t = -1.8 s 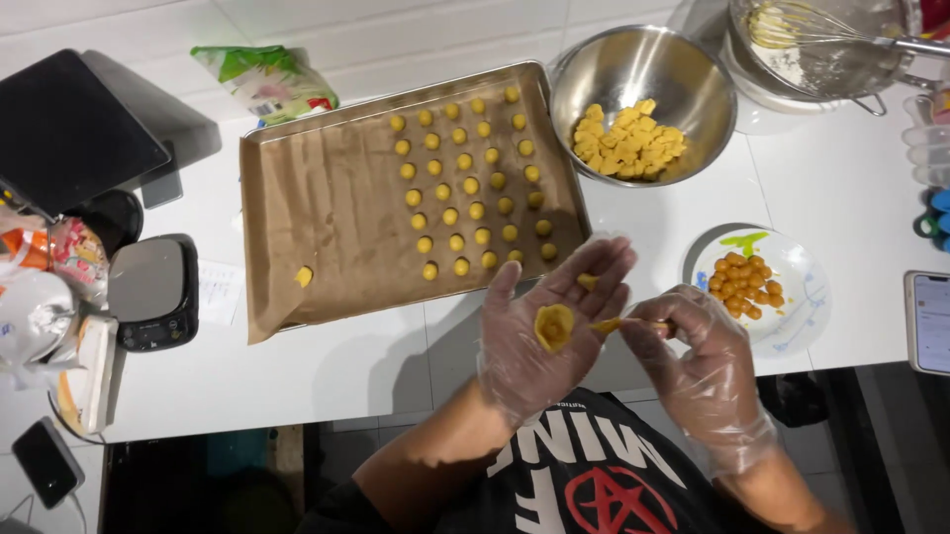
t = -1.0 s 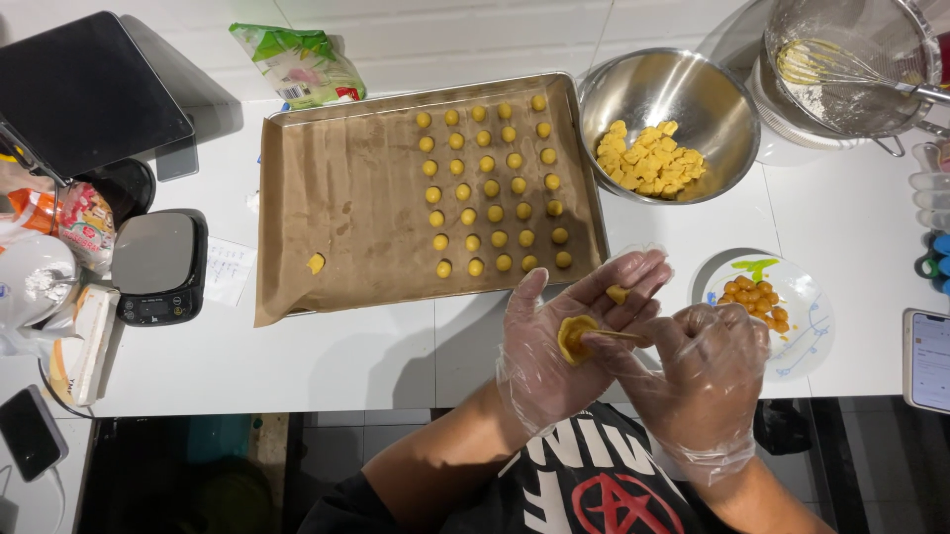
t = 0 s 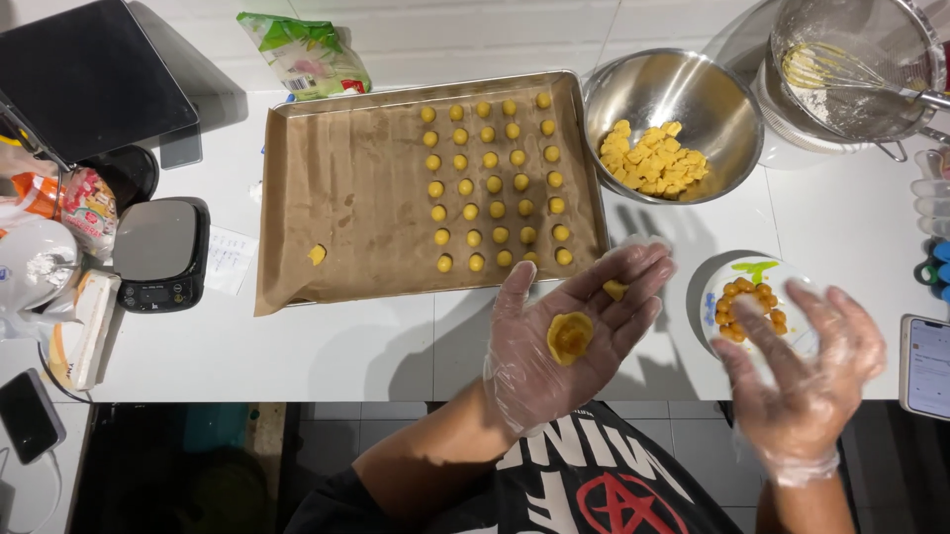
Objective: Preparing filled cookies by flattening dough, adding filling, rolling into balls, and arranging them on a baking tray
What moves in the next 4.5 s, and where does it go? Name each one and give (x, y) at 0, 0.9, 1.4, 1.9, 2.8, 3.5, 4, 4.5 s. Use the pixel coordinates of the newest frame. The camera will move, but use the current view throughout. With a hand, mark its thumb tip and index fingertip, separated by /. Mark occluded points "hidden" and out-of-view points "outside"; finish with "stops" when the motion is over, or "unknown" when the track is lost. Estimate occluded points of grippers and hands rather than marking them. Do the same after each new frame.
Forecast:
yellow cookie dough with filling: (570, 337) (577, 355) (577, 359) (577, 361) (572, 355) (564, 352) (574, 349) (586, 348)
wooden toothpick: (738, 333) (786, 346) stops
small scrap of yellow dough: (613, 289) hidden hidden hidden (627, 344) (570, 352) (577, 352) (586, 352)
left hand: (531, 263)/(639, 255) (546, 273)/(658, 271) (547, 277)/(654, 278) (542, 279)/(634, 266) (537, 280)/(617, 265) (526, 277)/(619, 254) (525, 277)/(613, 237) (535, 275)/(570, 234)
right hand: (706, 338)/(747, 300) (604, 363)/(585, 346) (604, 368)/(581, 348) (636, 321)/(619, 309) (641, 352)/(641, 332) (602, 367)/(585, 342) (621, 350)/(627, 311) (577, 370)/(582, 324)

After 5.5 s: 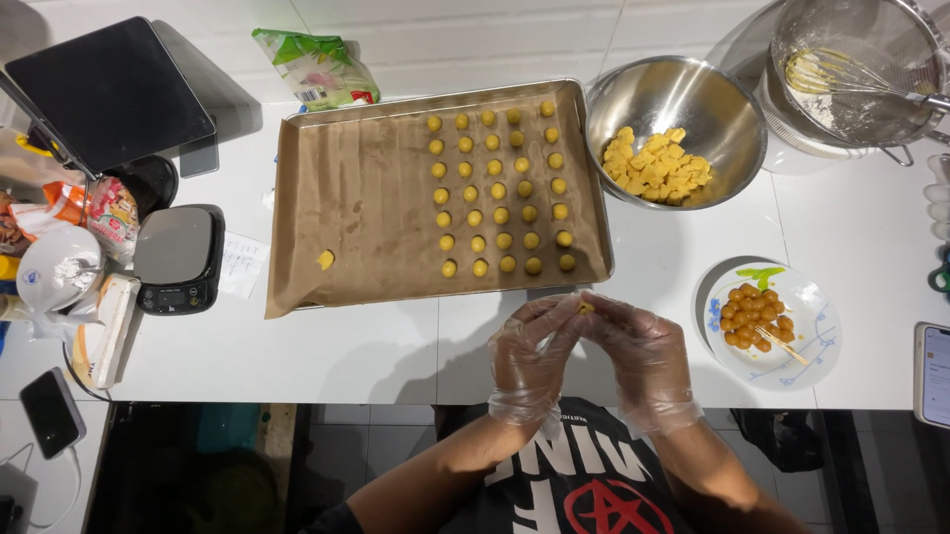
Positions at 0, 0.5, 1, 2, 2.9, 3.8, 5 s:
left hand: (594, 316)/(580, 297) (586, 310)/(576, 295) (583, 308)/(573, 285) (595, 311)/(598, 292) (586, 299)/(583, 280) (589, 310)/(597, 302) (597, 326)/(609, 308)
right hand: (585, 318)/(589, 292) (585, 312)/(577, 293) (603, 326)/(584, 289) (608, 319)/(585, 290) (603, 326)/(588, 301) (599, 337)/(628, 326) (627, 341)/(624, 333)

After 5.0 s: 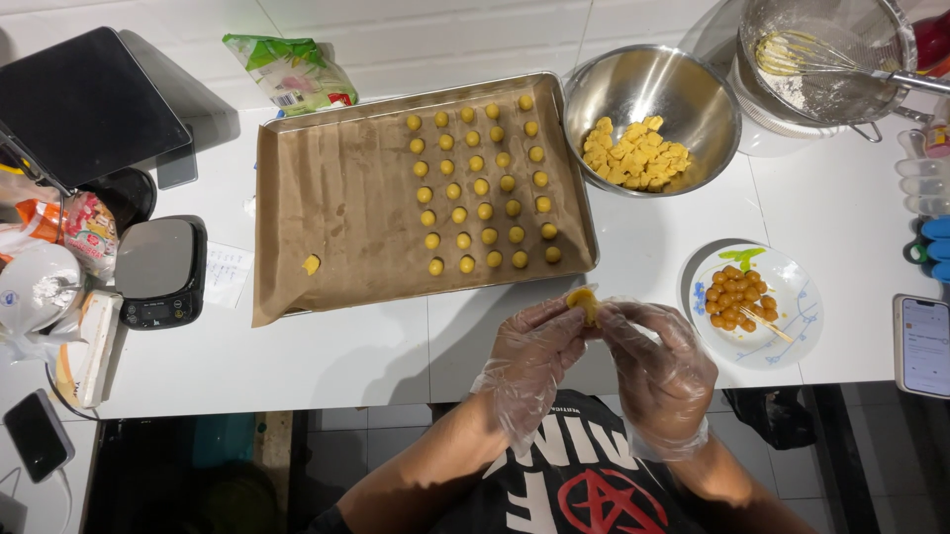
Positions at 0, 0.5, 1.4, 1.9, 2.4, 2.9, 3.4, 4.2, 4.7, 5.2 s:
yellow cookie dough with filling: (583, 304) (589, 310) (599, 328) (597, 303) (591, 311) (595, 315) (586, 327) (587, 327) (581, 317) (595, 326)
left hand: (582, 314)/(594, 296) (589, 319)/(600, 301) (619, 335)/(602, 290) (595, 315)/(588, 277) (603, 329)/(591, 286) (596, 331)/(586, 282) (600, 333)/(593, 301) (589, 322)/(591, 299) (569, 313)/(582, 294) (577, 315)/(603, 303)
right hand: (611, 327)/(607, 319) (601, 333)/(612, 312) (597, 349)/(603, 307) (596, 327)/(608, 295) (591, 315)/(606, 301) (618, 305)/(628, 300) (606, 320)/(594, 331) (609, 320)/(609, 308) (615, 331)/(603, 316) (587, 347)/(597, 298)

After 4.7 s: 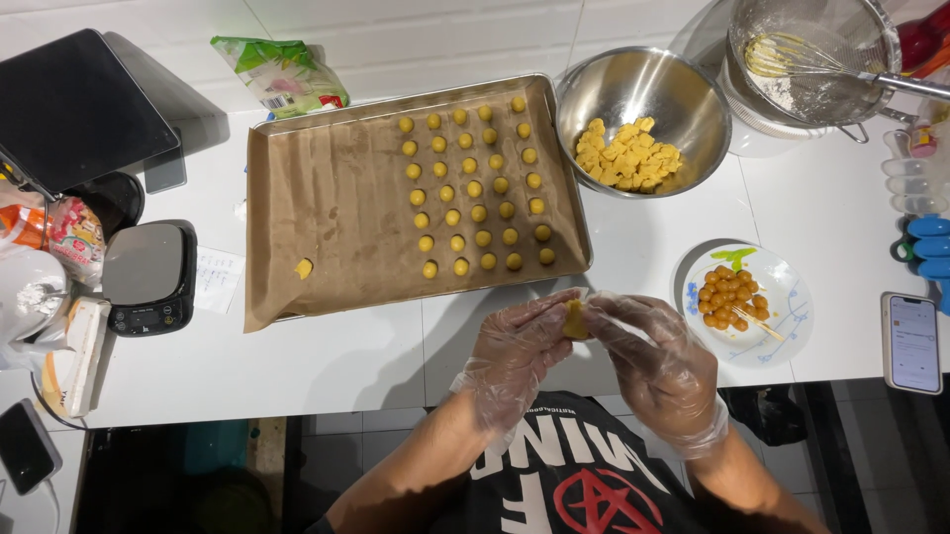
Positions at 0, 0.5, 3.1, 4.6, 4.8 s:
yellow cookie dough with filling: (576, 319) (590, 328) hidden hidden (360, 224)
left hand: (564, 315)/(577, 296) (572, 318)/(597, 305) (174, 368)/(194, 245) (316, 250)/(338, 235) (330, 164)/(370, 162)
right hand: (610, 333)/(598, 318) (582, 349)/(592, 301) (126, 373)/(187, 251) (291, 281)/(291, 169) (239, 263)/(296, 189)

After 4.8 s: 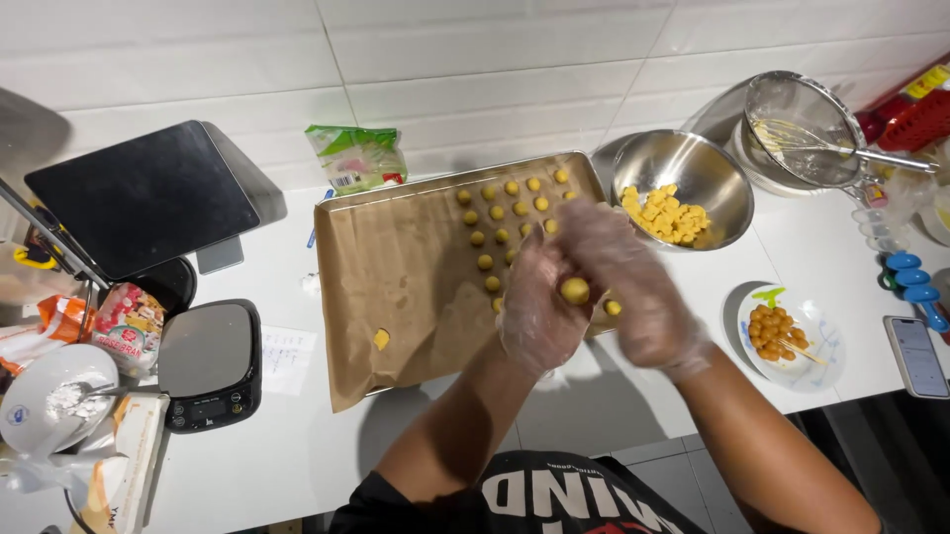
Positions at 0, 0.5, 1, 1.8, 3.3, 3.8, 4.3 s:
yellow cookie dough with filling: (574, 291) (589, 334) (598, 337) hidden hidden hidden hidden
left hand: (550, 240)/(578, 236) (582, 261)/(641, 261) (552, 259)/(637, 255) (587, 278)/(638, 251) (532, 289)/(626, 278) (538, 359)/(510, 240) (535, 242)/(599, 217)
right hand: (655, 329)/(573, 264) (609, 367)/(618, 311) (588, 363)/(593, 319) (608, 350)/(604, 327) (591, 392)/(588, 275) (544, 389)/(529, 272) (559, 398)/(519, 243)

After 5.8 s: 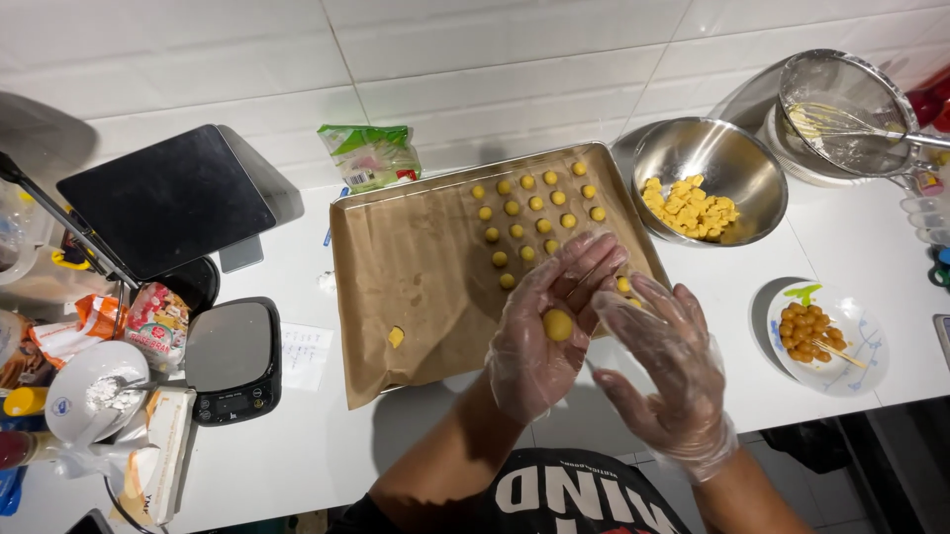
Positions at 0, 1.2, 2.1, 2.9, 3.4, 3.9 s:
yellow cookie dough with filling: (557, 323) (561, 333) (578, 365) (533, 399) (496, 332) (470, 286)
left hand: (549, 270)/(589, 237) (526, 273)/(574, 253) (543, 291)/(604, 268) (496, 340)/(564, 309) (466, 360)/(524, 338) (353, 357)/(399, 322)
right hand: (598, 369)/(616, 310) (596, 403)/(568, 308) (581, 392)/(578, 341) (551, 427)/(557, 379) (510, 422)/(490, 392) (471, 301)/(458, 281)

